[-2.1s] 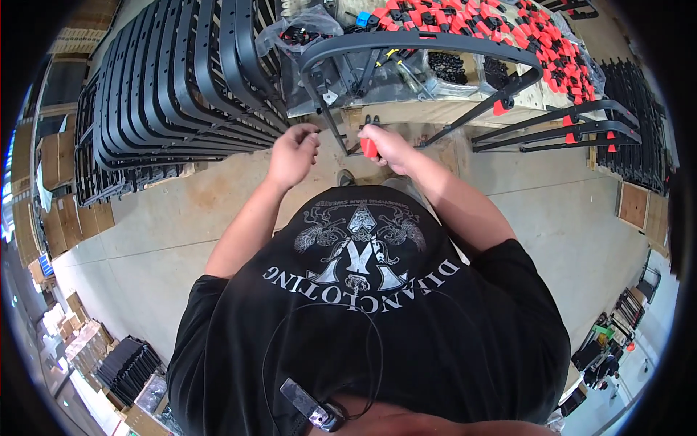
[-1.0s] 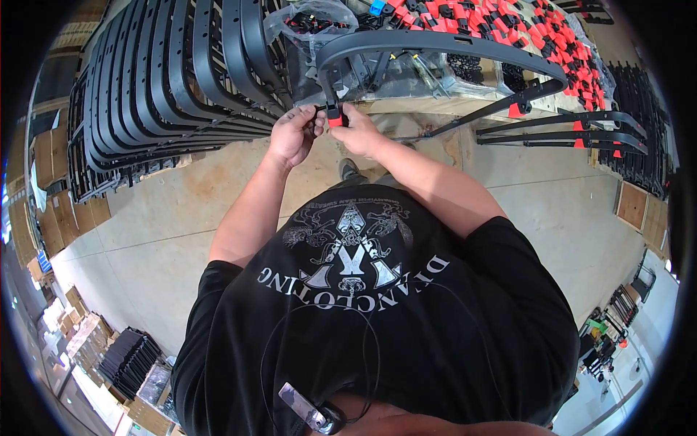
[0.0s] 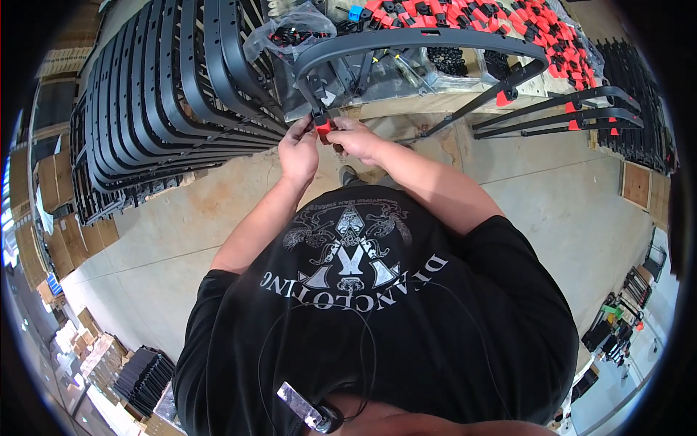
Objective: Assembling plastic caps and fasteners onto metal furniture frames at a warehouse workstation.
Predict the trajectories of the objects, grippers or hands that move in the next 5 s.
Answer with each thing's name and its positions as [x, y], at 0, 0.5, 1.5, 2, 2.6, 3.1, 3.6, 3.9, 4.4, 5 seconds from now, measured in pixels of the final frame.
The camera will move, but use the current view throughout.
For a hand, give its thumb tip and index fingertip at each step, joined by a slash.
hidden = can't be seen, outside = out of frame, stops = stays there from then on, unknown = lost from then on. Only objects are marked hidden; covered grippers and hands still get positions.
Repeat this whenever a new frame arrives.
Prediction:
left hand: [312, 128]/[309, 117] [335, 146]/[331, 132] [315, 125]/[313, 123] [314, 118]/[307, 125] stops
right hand: [325, 139]/[322, 135] [344, 101]/[329, 116] [330, 120]/[328, 119] [326, 112]/[327, 116] [325, 113]/[327, 112] [325, 114]/[326, 111] [326, 103]/[329, 115] [322, 103]/[327, 111] [322, 106]/[325, 110] [397, 77]/[406, 66]

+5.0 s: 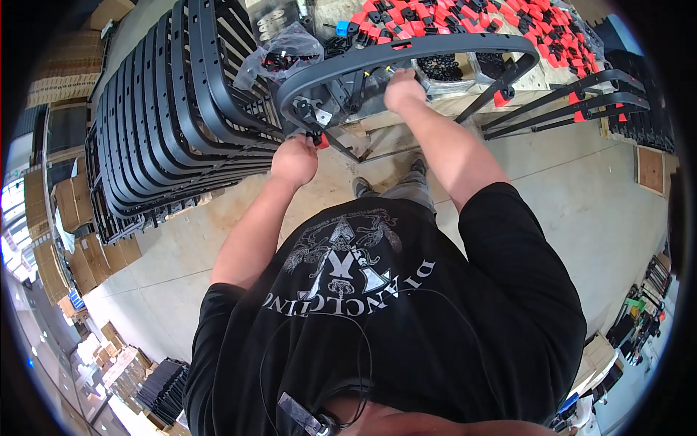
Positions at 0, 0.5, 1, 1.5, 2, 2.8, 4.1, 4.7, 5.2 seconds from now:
metal ratchet wrench: [401, 91] [400, 97] [362, 155] [374, 135] [371, 146] [361, 146] hidden hidden [335, 171]
yellow and black T-handle hex key: [387, 70] [391, 70] [351, 131] [278, 164] [284, 145] [286, 147] [289, 146] stops
left hand: [311, 140]/[304, 148] [311, 140]/[307, 146] [344, 157]/[348, 133] [282, 162]/[285, 157] [288, 136]/[289, 140] [291, 139]/[290, 140] [300, 135]/[299, 140] stops
right hand: [391, 87]/[400, 75] [396, 99]/[399, 103] [368, 175]/[371, 174] [367, 151]/[374, 150] [372, 157]/[371, 156] [360, 151]/[361, 148] [327, 159]/[332, 158] stops

